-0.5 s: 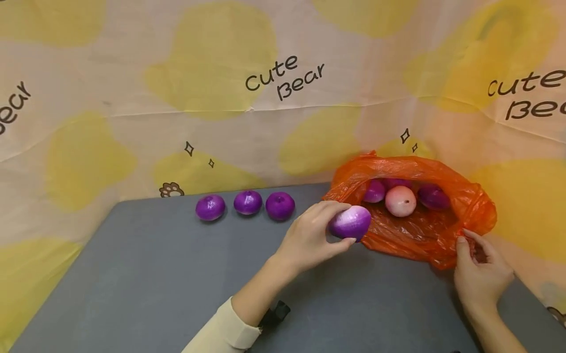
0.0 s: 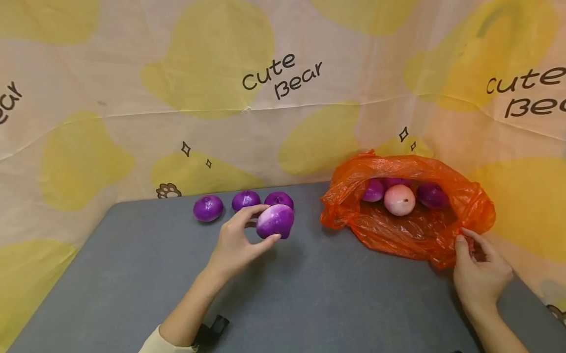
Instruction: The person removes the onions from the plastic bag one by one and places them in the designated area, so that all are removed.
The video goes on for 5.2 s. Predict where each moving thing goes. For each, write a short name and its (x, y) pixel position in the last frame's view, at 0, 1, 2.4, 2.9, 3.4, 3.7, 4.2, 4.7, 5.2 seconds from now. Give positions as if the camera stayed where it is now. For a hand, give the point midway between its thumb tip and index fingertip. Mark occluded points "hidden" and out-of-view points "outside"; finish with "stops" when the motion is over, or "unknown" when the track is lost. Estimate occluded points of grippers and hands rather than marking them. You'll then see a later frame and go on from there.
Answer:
purple onion: (276, 222) (229, 231) (233, 230) (220, 229) (209, 229) stops
left hand: (272, 223) (222, 223) (232, 223) (216, 224) (203, 224) (200, 223) (217, 208) (290, 191) (353, 187)

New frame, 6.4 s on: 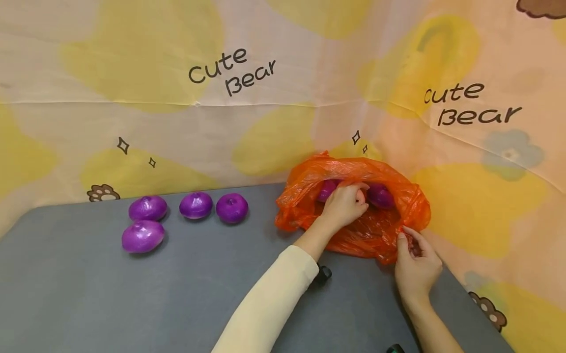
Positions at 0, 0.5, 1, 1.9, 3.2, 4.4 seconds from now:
pale purple onion: (356, 197) (354, 202) (356, 201) (355, 203) (350, 211) (287, 226)
left hand: (366, 197) (360, 204) (357, 202) (354, 202) (352, 214) (285, 229)

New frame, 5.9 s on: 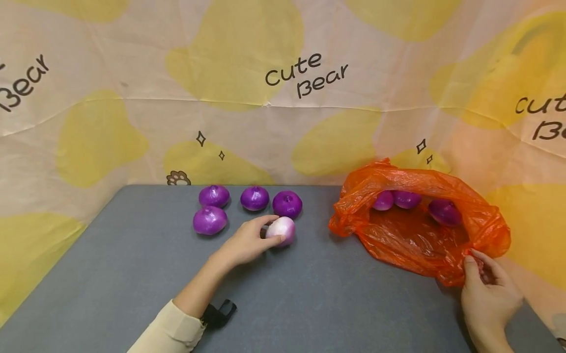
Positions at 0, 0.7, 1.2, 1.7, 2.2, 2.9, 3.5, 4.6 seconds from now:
pale purple onion: (281, 231) (272, 225) (266, 220) (263, 219) (264, 220) (251, 219) stops
left hand: (278, 228) (264, 215) (264, 212) (257, 215) (258, 215) (252, 216) (263, 205) (418, 220)

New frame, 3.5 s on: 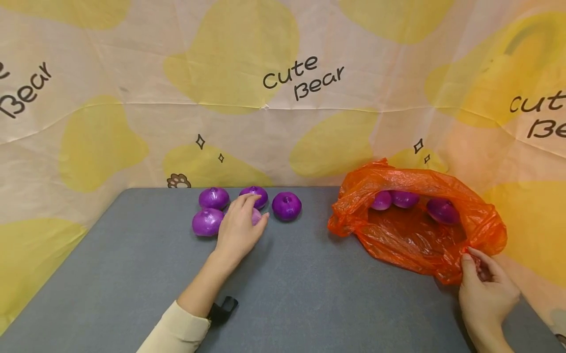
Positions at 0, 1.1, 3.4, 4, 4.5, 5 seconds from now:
purple onion: (380, 200) (380, 200) (395, 204) (404, 219) (403, 226) (411, 228)
left hand: (262, 207) (415, 219) (398, 206) (409, 223) (410, 226) (418, 227)

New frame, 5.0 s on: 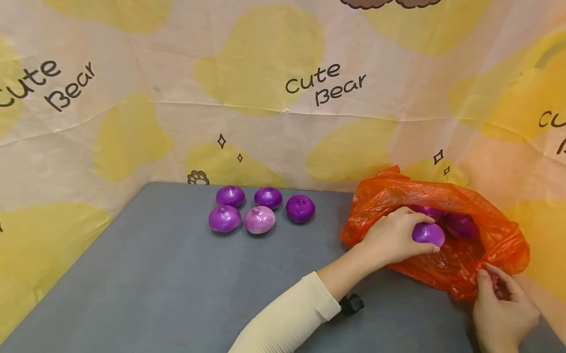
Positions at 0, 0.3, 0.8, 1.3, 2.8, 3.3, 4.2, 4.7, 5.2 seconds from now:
purple onion: (428, 236) (418, 235) (376, 226) (336, 230) (293, 228) (299, 224) (298, 226) (293, 226) (293, 226)
left hand: (435, 237) (428, 237) (383, 228) (341, 231) (297, 228) (302, 223) (302, 219) (366, 233) (426, 247)

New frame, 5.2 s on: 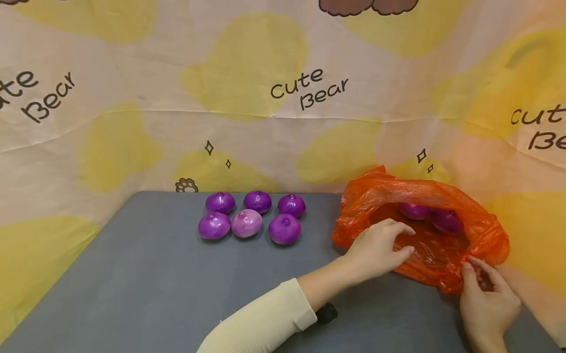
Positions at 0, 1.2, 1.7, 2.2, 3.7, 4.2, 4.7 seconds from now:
purple onion: (415, 210) (415, 210) (419, 213) (429, 221) (440, 244) (420, 253) (350, 252)

